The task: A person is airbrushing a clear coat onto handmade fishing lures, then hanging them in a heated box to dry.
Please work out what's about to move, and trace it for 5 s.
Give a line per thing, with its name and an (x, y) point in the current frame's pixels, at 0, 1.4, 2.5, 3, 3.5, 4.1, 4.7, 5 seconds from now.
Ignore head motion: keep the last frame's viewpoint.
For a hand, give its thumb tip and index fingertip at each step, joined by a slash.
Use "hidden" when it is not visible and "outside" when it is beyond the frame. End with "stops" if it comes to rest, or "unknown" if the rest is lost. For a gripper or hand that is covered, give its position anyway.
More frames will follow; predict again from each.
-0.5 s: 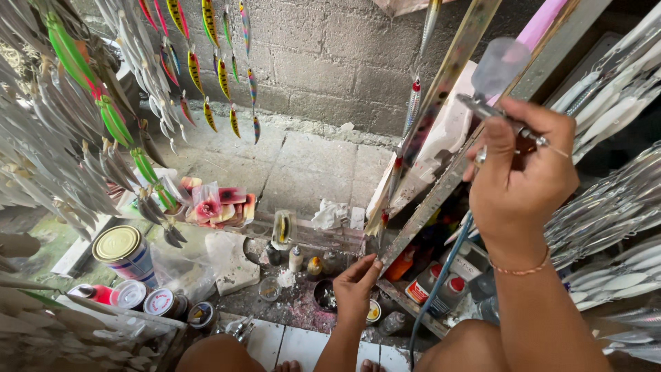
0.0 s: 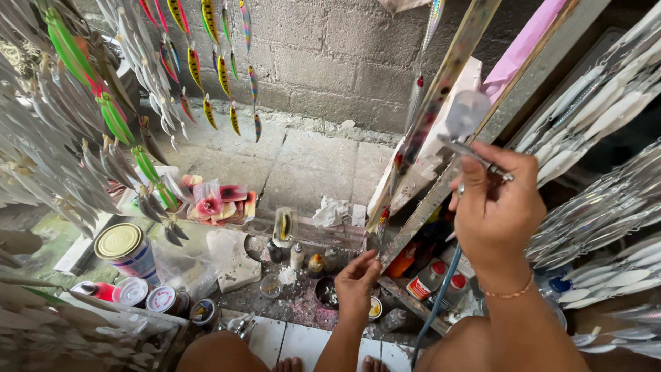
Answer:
silver airbrush with clear cup and blue hose: (470, 153) (438, 229) (437, 235) (457, 208) (458, 190) (456, 194) (451, 203) (447, 176)
right hand: (468, 163)/(481, 153) (440, 238)/(445, 225) (439, 244)/(441, 228) (456, 222)/(463, 209) (458, 203)/(463, 191) (455, 205)/(462, 193) (447, 211)/(457, 203) (446, 184)/(454, 175)

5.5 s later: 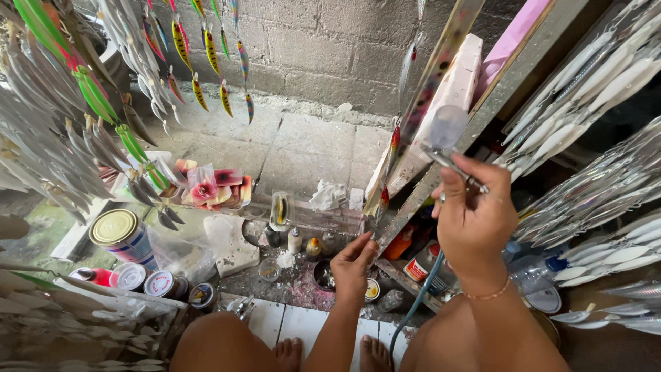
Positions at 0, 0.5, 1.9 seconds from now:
silver airbrush with clear cup and blue hose: (450, 165) (446, 188) (452, 169)
right hand: (447, 175)/(456, 164) (450, 194)/(452, 184) (457, 175)/(463, 166)

